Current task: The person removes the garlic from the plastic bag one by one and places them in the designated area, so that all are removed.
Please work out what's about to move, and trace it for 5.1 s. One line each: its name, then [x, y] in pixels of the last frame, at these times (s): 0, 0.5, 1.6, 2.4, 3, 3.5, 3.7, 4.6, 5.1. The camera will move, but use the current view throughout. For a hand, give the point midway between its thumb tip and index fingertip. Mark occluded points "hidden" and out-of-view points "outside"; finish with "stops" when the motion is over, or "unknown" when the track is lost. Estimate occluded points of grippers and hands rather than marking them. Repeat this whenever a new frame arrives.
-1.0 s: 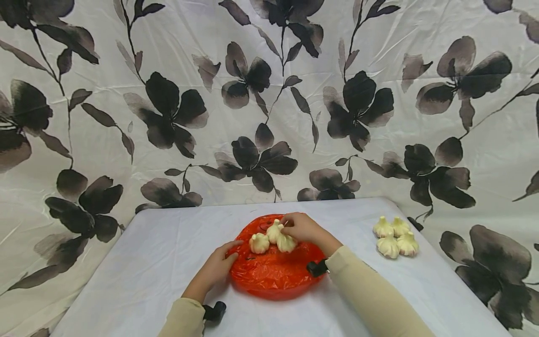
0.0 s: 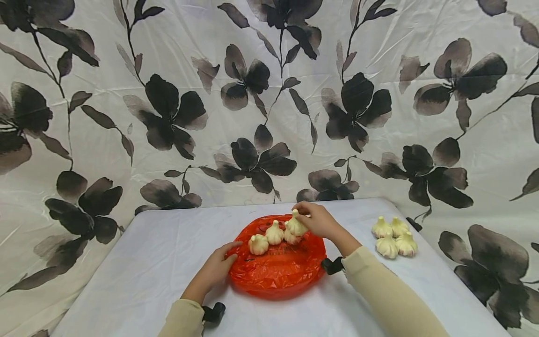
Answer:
garlic bulb: [297, 225] [306, 219] [327, 207] [354, 207] [372, 207] [391, 209] [398, 212] [419, 225] [424, 236]
right hand: [285, 213] [297, 207] [320, 193] [349, 191] [366, 193] [385, 196] [392, 198] [414, 213] [418, 225]

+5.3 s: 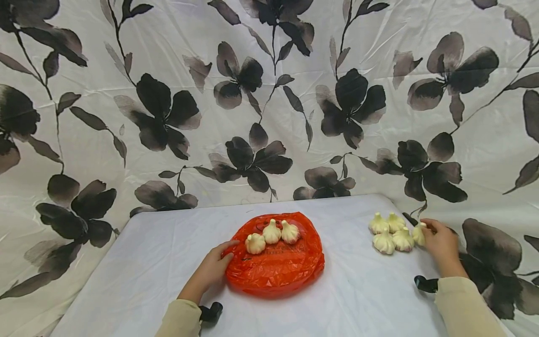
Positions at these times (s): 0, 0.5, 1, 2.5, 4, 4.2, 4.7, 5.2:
right hand: [414, 223] [410, 226] [404, 224] [400, 214] [338, 196] [330, 193] [309, 193] [290, 197]

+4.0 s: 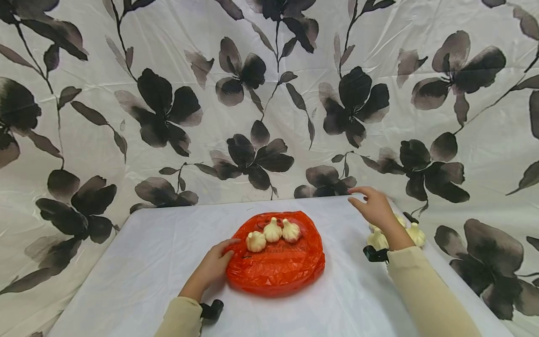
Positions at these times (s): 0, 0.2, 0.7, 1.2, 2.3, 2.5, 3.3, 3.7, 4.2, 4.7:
right hand: [340, 195] [332, 192] [311, 192] [292, 195] [277, 216] [277, 219] [275, 228] [273, 229] [270, 227] [272, 224]

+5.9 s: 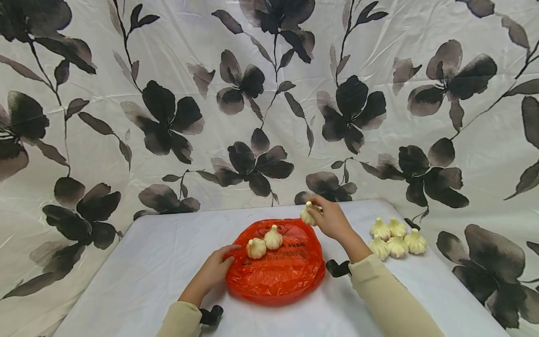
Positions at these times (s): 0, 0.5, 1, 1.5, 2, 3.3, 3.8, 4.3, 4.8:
garlic bulb: [309, 214] [327, 213] [340, 217] [350, 221] [358, 227] [360, 231] [356, 230] stops
right hand: [298, 205] [318, 201] [333, 205] [343, 209] [350, 216] [353, 222] [350, 219] [339, 214] [324, 210]

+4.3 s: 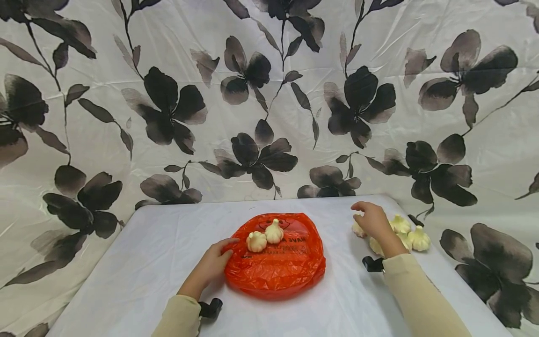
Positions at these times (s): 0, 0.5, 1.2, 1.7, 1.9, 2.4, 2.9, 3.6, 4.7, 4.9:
right hand: [344, 210] [328, 205] [308, 201] [292, 200] [287, 199] [277, 206] [269, 214] [265, 222] [267, 222] [269, 219]

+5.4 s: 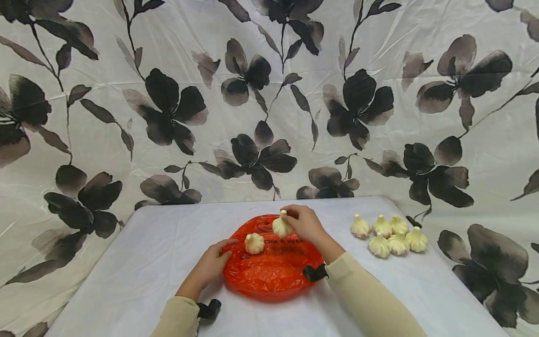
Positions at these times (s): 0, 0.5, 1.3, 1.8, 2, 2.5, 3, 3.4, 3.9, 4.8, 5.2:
garlic bulb: [282, 226] [293, 223] [327, 221] [351, 221] [361, 223] [385, 229] [410, 238] [418, 246] [422, 255] stops
right hand: [272, 213] [282, 209] [316, 208] [342, 207] [353, 208] [377, 214] [402, 223] [412, 232] [417, 241] [415, 241] [412, 234]

